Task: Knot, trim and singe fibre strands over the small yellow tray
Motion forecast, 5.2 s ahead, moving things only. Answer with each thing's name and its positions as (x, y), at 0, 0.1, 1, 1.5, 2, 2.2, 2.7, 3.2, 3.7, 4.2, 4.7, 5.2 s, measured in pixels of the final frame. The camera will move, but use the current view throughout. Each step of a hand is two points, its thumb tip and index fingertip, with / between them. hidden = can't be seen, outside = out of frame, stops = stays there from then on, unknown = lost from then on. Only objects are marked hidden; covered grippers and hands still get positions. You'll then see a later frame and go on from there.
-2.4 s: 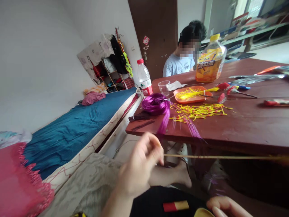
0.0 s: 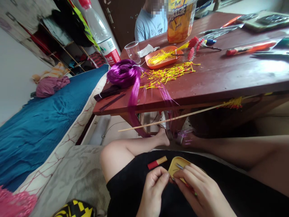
thin dark fibre-wrapped strand: (172, 178) (172, 178) (172, 179) hidden hidden hidden (172, 177) (172, 176) (172, 174) (172, 173) (153, 160) (155, 161)
left hand: (164, 170)/(165, 181) (164, 170)/(165, 182) (164, 171)/(166, 183) (166, 173)/(164, 186) (167, 174)/(166, 187) (168, 175)/(167, 189) (164, 170)/(164, 183) (163, 168)/(165, 180) (165, 167)/(165, 184) (163, 172)/(167, 176) (162, 174)/(165, 182) (162, 174)/(164, 183)
right hand: (173, 177)/(170, 182) (174, 177)/(170, 183) (172, 177)/(171, 185) (167, 178)/(172, 186) (168, 180)/(175, 189) (168, 183)/(175, 189) (170, 176)/(171, 180) (174, 175)/(171, 177) (171, 173)/(167, 177) (173, 174)/(168, 172) (175, 178)/(172, 173) (175, 179)/(172, 176)

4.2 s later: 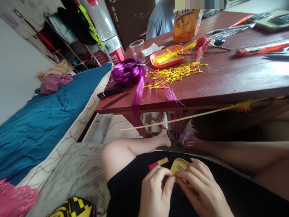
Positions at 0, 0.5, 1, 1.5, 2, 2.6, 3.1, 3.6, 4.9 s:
thin dark fibre-wrapped strand: (174, 175) (155, 161) (157, 162) (158, 162) (157, 163) (155, 159) (166, 174) (172, 180) (174, 180)
red lighter: (183, 187) (183, 187) (183, 187) hidden hidden (182, 184) (182, 173) (182, 176) (182, 178)
left hand: (165, 174)/(169, 178) (164, 176)/(166, 183) (164, 175)/(166, 184) (165, 177)/(166, 185) (164, 176)/(165, 184) (161, 168)/(162, 179) (166, 179)/(166, 202) (154, 175)/(157, 205) (158, 173)/(159, 201)
right hand: (175, 176)/(170, 174) (177, 180)/(174, 175) (177, 181)/(174, 177) (175, 181)/(171, 178) (176, 181)/(173, 180) (183, 178)/(177, 180) (178, 172)/(171, 168) (174, 175)/(173, 187) (174, 167)/(179, 189)

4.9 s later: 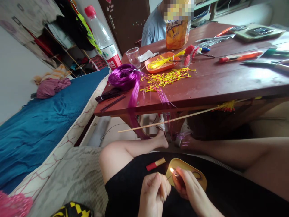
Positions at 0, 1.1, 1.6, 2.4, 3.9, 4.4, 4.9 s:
red lighter: (177, 177) (177, 177) (180, 171) (179, 190) stops
yellow stamen with red tip: hidden hidden hidden hidden hidden (183, 74) (190, 167)
left hand: (153, 171)/(155, 199) (152, 171)/(155, 198) (147, 166)/(152, 193) (154, 166)/(159, 193) unknown
right hand: (170, 166)/(175, 187) (170, 167)/(173, 189) (179, 172)/(173, 173) (168, 175)/(165, 168) (168, 79)/(169, 83) (170, 72)/(174, 75) unknown

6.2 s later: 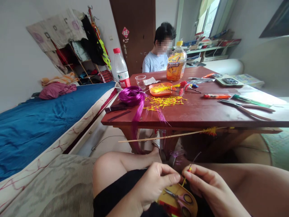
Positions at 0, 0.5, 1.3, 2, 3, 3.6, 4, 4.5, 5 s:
thin dark fibre-wrapped strand: (194, 160) (196, 159) hidden hidden hidden hidden hidden (174, 161) (176, 154)
yellow stamen with red tip: (186, 177) (189, 170) (183, 171) hidden hidden hidden hidden hidden hidden
left hand: (180, 175)/(175, 180) (182, 179)/(174, 176) (174, 182)/(173, 181) (169, 182)/(172, 182) (168, 175)/(174, 181) (168, 167)/(166, 168) (170, 165)/(170, 173) (167, 164)/(172, 174) (167, 171)/(176, 174)
right hand: (178, 170)/(180, 180) (177, 169)/(178, 176) (191, 199)/(170, 181) (180, 182)/(172, 187) (165, 157)/(168, 162) (179, 177)/(169, 175) (170, 161)/(168, 168) (169, 155)/(170, 162) (165, 155)/(171, 161)

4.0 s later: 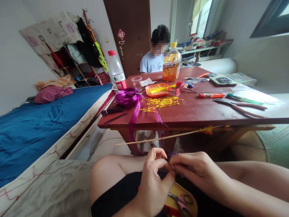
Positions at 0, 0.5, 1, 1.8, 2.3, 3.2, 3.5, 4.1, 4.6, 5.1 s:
thin dark fibre-wrapped strand: hidden (172, 163) (173, 156) hidden hidden hidden hidden hidden hidden hidden
left hand: (167, 167)/(168, 175) (165, 167)/(169, 176) (165, 174)/(174, 176) (170, 168)/(169, 173) (166, 167)/(171, 173) (168, 170)/(171, 176) (171, 175)/(170, 174) (171, 177)/(170, 177) (167, 178)/(174, 186) (172, 178)/(170, 179)
right hand: (167, 163)/(166, 171) (166, 157)/(168, 164) (162, 158)/(169, 163) (172, 164)/(167, 172) (168, 159)/(166, 163) (169, 162)/(168, 167) (184, 176)/(171, 181) (176, 182)/(169, 182) (163, 164)/(169, 172) (183, 186)/(169, 185)

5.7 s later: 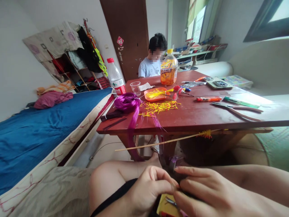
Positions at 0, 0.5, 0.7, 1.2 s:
left hand: (171, 191)/(170, 192) (164, 185)/(172, 199) (169, 187)/(173, 201) (160, 176)/(166, 182)
right hand: (182, 197)/(167, 195) (163, 176)/(168, 185) (164, 175)/(169, 184) (169, 172)/(165, 182)

